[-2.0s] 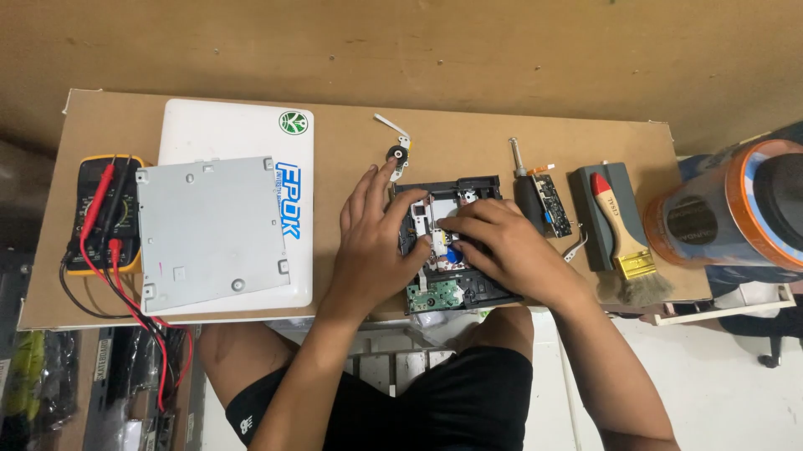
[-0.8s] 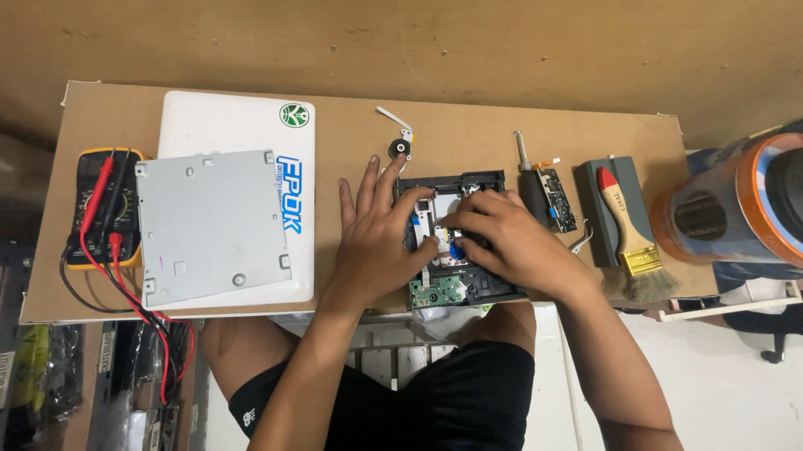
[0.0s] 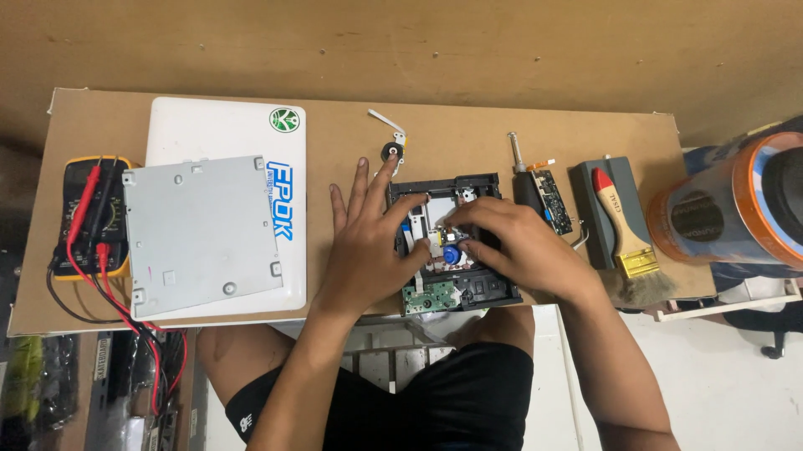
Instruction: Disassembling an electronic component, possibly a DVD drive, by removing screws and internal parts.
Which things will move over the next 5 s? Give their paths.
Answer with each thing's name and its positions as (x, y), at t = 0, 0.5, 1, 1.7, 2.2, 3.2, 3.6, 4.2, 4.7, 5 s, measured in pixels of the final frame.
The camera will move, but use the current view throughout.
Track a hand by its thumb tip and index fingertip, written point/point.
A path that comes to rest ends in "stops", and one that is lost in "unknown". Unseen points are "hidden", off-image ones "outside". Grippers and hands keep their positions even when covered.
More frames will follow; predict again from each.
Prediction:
left hand: (423, 248)/(424, 204) (431, 255)/(429, 217) (427, 260)/(436, 231) (422, 260)/(433, 229) (416, 251)/(427, 211) (411, 242)/(427, 213) (417, 248)/(427, 214) (445, 256)/(446, 223) (446, 247)/(451, 231) (433, 237)/(434, 209)
right hand: (463, 245)/(445, 226) (492, 220)/(479, 207) (476, 241)/(470, 237) (471, 241)/(471, 237) (468, 251)/(461, 223) (456, 236)/(446, 221) (472, 232)/(455, 222) (481, 233)/(470, 230) (484, 232)/(470, 229) (469, 252)/(458, 229)

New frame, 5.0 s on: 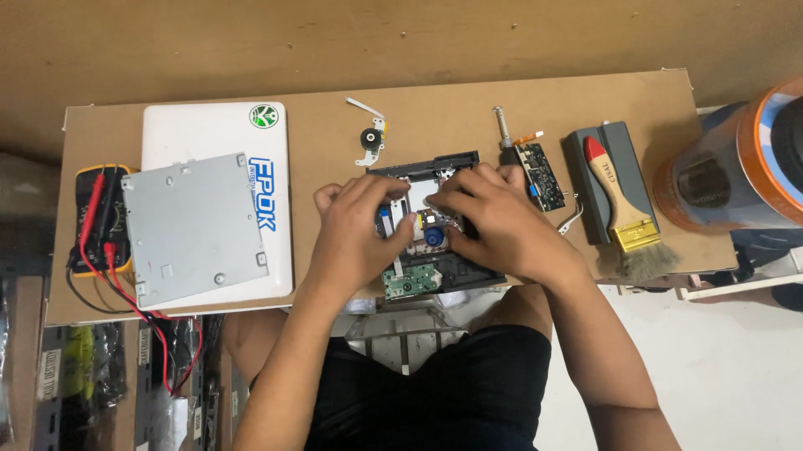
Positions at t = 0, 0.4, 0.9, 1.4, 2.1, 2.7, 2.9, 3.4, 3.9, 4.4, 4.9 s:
laser pickup assembly: (430, 218) (429, 216) (426, 219) (430, 220) (426, 220) (435, 218) (434, 220) (426, 222) (427, 219) (424, 222) (419, 195)
left hand: (411, 220)/(409, 191) (400, 224)/(395, 188) (398, 230)/(410, 211) (393, 233)/(410, 214) (394, 235)/(410, 216) (426, 237)/(416, 205) (428, 231)/(415, 206) (369, 206)/(373, 194) (375, 222)/(380, 195) stops
right hand: (449, 232)/(435, 210) (440, 226)/(427, 209) (440, 230)/(430, 213) (446, 226)/(429, 209) (434, 226)/(422, 212) (439, 209)/(437, 207) (440, 208)/(439, 199) (432, 231)/(423, 206) (428, 230)/(419, 213) (431, 232)/(424, 215) (432, 202)/(423, 189)

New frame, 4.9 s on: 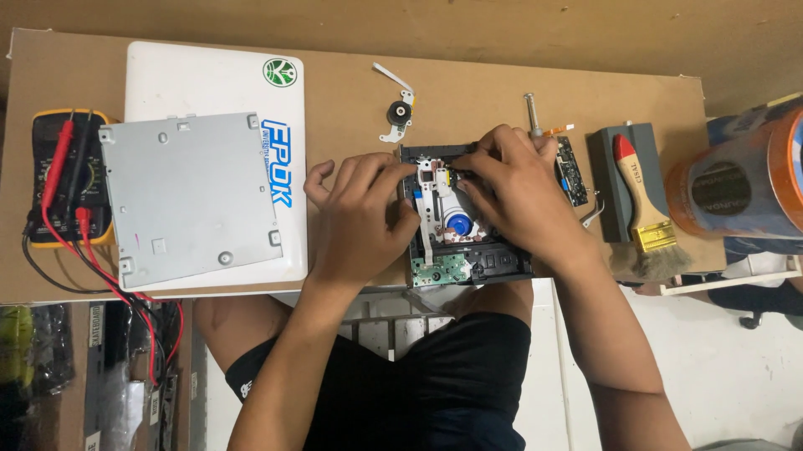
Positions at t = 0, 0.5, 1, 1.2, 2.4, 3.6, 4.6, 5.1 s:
spindle motor on metal bracket with ribbon cable: (399, 114) (399, 114) (399, 114) (399, 114) (430, 146) (463, 229) (457, 232) (464, 228)
laser pickup assembly: (448, 178) (449, 183) (457, 209) (450, 183) stops
left hand: (403, 205)/(414, 172) (403, 204)/(414, 170) (404, 204)/(416, 165) (403, 204)/(412, 162) (424, 160)/(425, 123) (406, 213)/(417, 177) (423, 237)/(431, 229) (425, 232)/(433, 229)
right hand: (467, 187)/(458, 172) (468, 195)/(466, 182) (473, 213)/(471, 203) (469, 194)/(467, 175) (522, 214)/(525, 193) (487, 237)/(465, 223) (471, 231)/(475, 226) (487, 228)/(485, 220)

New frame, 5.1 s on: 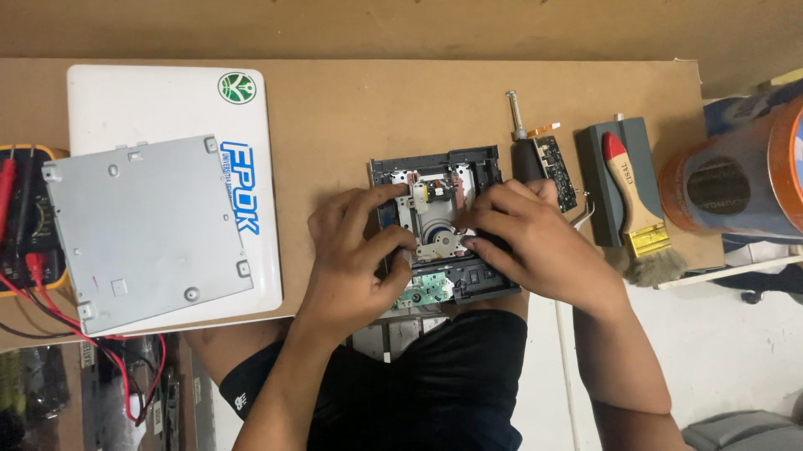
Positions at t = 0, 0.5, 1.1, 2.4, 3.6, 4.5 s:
left hand: (400, 252)/(409, 249) (414, 269)/(424, 252) (426, 283)/(441, 257) (409, 264)/(418, 257) (402, 266)/(409, 260) (391, 263)/(403, 259)
right hand: (466, 245)/(464, 235) (469, 238)/(463, 229) (490, 254)/(474, 233) (575, 257)/(575, 245) (569, 208)/(572, 217) (458, 259)/(452, 246)

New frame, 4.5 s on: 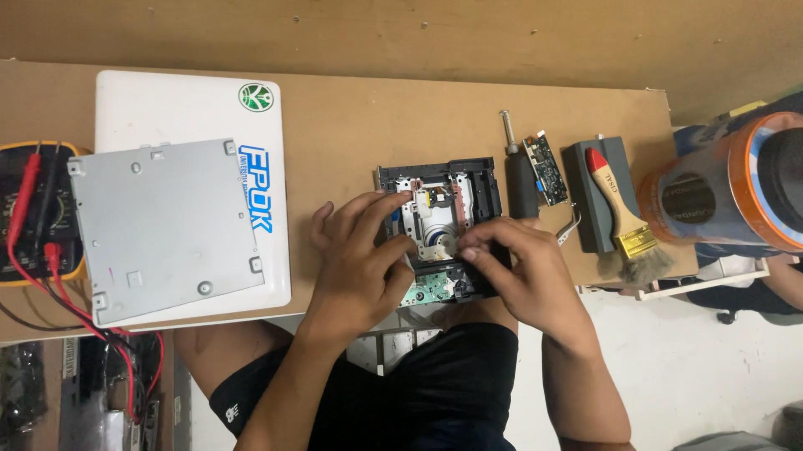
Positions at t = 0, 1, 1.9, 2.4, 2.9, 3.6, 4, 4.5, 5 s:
black-handled screwdriver: (522, 188) (522, 188) (522, 188) (520, 199) (546, 211) (474, 206) (466, 219) (460, 213) (472, 232)
left hand: (399, 259)/(409, 256) (395, 257)/(410, 254) (396, 262)/(410, 257) (392, 263)/(410, 259) (389, 264)/(412, 259) (392, 266)/(415, 255) (395, 267)/(416, 254) (464, 249)/(458, 194) (476, 258)/(473, 208)
right hand: (461, 254)/(456, 241) (424, 252)/(424, 248) (564, 232)/(570, 223) (521, 228)/(553, 214) (517, 247)/(526, 199) (452, 240)/(468, 198) (445, 254)/(466, 209) (444, 249)/(473, 214) (494, 254)/(469, 227)

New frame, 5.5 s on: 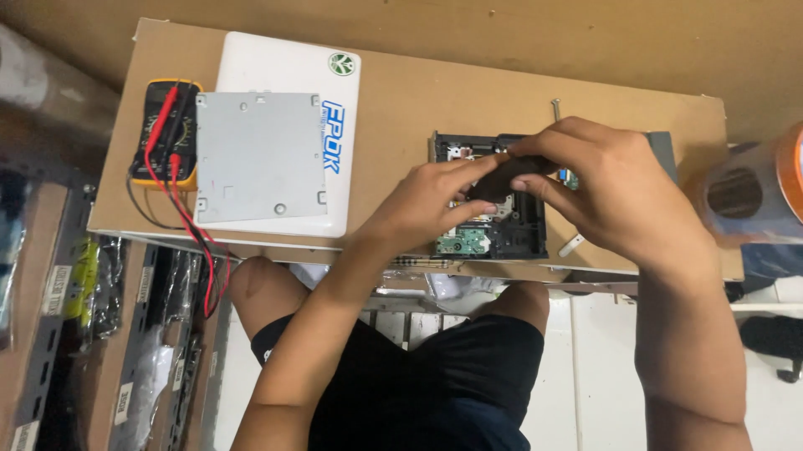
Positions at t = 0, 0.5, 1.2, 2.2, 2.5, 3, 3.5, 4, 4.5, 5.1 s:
black-handled screwdriver: (508, 177) (506, 179) (491, 182) (492, 181) (495, 167) (492, 172) (487, 178) (485, 194) stops
left hand: (492, 207)/(497, 159) (488, 205)/(500, 164) (485, 207)/(496, 165) (475, 211)/(493, 169) (492, 215)/(488, 155) (485, 198)/(493, 148) (487, 208)/(491, 152) (446, 205)/(441, 206) (448, 213)/(447, 213) (452, 212)/(450, 210)
right hand: (513, 185)/(513, 152) (511, 195)/(500, 146) (503, 203)/(494, 156) (486, 198)/(468, 142) (485, 181)/(500, 157) (508, 180)/(509, 148) (499, 187)/(483, 154) (507, 204)/(485, 177) (499, 203)/(486, 166) (479, 204)/(512, 182)

